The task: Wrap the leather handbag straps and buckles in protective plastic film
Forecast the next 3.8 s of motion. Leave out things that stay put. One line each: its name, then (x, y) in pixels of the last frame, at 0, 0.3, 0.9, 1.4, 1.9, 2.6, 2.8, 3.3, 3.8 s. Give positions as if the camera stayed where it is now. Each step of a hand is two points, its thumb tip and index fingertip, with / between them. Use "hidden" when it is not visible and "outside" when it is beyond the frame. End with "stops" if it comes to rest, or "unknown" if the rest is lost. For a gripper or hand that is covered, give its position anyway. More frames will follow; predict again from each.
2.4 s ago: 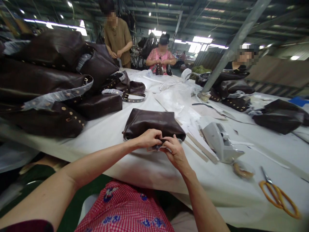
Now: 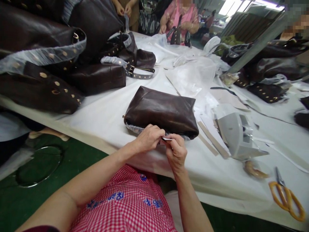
dark brown leather handbag: (161, 112) (162, 113) (166, 109) (169, 98) (167, 106) (166, 109) stops
small white wrapping sheet: (167, 139) (165, 144) (176, 130) (177, 117) (164, 128) (162, 131) (163, 131) (165, 131) (162, 131)
left hand: (160, 138)/(163, 141) (161, 146)/(163, 143) (175, 139)/(172, 131) (178, 120)/(174, 117) (167, 131)/(167, 126) (161, 130)/(166, 129) (161, 130)/(165, 130) (161, 129)/(164, 131) (158, 129)/(164, 130)
right hand: (167, 141)/(164, 142) (167, 146)/(162, 148) (180, 127)/(179, 131) (182, 108)/(181, 113) (170, 125)/(167, 123) (169, 128)/(165, 128) (169, 128)/(166, 129) (169, 131)/(164, 131) (164, 136)/(160, 132)

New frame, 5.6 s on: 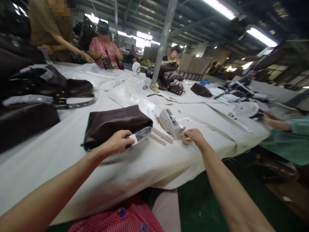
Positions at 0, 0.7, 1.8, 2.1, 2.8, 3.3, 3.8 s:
dark brown leather handbag: (117, 126) (117, 129) (119, 131) (122, 131) (123, 134) (122, 137) (118, 140)
small white wrapping sheet: (133, 139) (138, 142) (138, 141) (138, 143) (137, 145) (139, 148) (137, 154)
left hand: (134, 143)/(134, 142) (137, 143)/(138, 143) (138, 139)/(138, 143) (138, 142)/(138, 144) (138, 144)/(138, 147) (139, 148)/(141, 149) (137, 154)/(139, 143)

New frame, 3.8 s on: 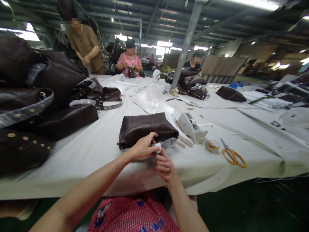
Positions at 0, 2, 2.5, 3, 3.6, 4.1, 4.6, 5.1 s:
dark brown leather handbag: (147, 129) hidden hidden (246, 123) stops
dark brown leather handbag: hidden outside outside (64, 71) (150, 124) (148, 131) stops
left hand: (158, 147)/(159, 138) outside outside outside (146, 138)/(145, 134) (157, 159)/(165, 145) (163, 161)/(164, 151) (152, 148)/(158, 142)

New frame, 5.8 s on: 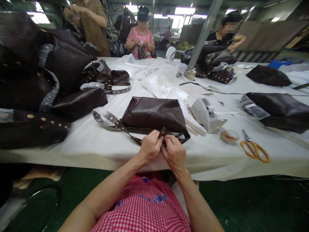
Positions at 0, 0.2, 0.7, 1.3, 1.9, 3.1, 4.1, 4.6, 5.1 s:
dark brown leather handbag: (155, 115) (155, 116) (153, 116) (153, 115) (153, 115) (153, 115) (146, 105) (146, 106) (146, 109)
left hand: (160, 134)/(163, 137) (161, 139)/(162, 136) (161, 146)/(163, 143) (149, 141)/(149, 144) (124, 134)/(128, 134) (162, 163)/(162, 158) unknown
right hand: (164, 142)/(161, 141) (170, 143)/(167, 143) (176, 145)/(176, 141) (179, 149)/(180, 151) (182, 153)/(182, 155) (164, 156)/(163, 155) (183, 149)/(177, 150) (185, 147)/(179, 148) (180, 151)/(178, 153)

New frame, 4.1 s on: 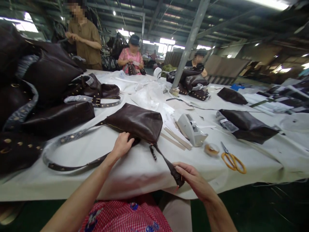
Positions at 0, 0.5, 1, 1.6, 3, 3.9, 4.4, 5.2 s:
dark brown leather handbag: (137, 122) (136, 123) (137, 125) (139, 127) (140, 129) (139, 126) stops
small translucent wrapping sheet: hidden hidden hidden hidden (163, 108) (173, 171) (174, 171) (178, 162)
right hand: (174, 169)/(168, 170) (176, 166)/(170, 166) (171, 170)/(169, 172) (165, 116)/(161, 116) (159, 107)/(160, 111) (175, 176)/(174, 176) (178, 168)/(174, 168) (192, 153)/(190, 156)

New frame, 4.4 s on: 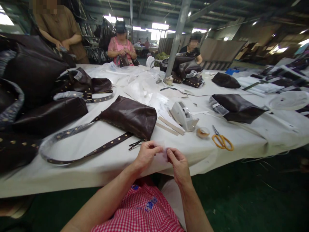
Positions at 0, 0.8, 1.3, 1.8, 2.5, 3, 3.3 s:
roll of clear tape: (203, 133) (203, 133) (203, 133) (203, 133) (203, 133) (180, 133) (171, 137)
small translucent wrapping sheet: (165, 154) (169, 146) (144, 171) (125, 182) (158, 171) (154, 164) (156, 162)
left hand: (163, 149)/(160, 152) (169, 142)/(169, 147) (148, 169)/(140, 169) (131, 174)/(131, 177) (161, 166)/(156, 168) (158, 159)/(155, 161) (163, 152)/(159, 149)
right hand: (168, 151)/(166, 151) (183, 137)/(181, 141) (155, 162)/(153, 166) (136, 160)/(135, 157) (192, 141)/(196, 136) (176, 136)/(183, 126) (180, 138)/(179, 133)

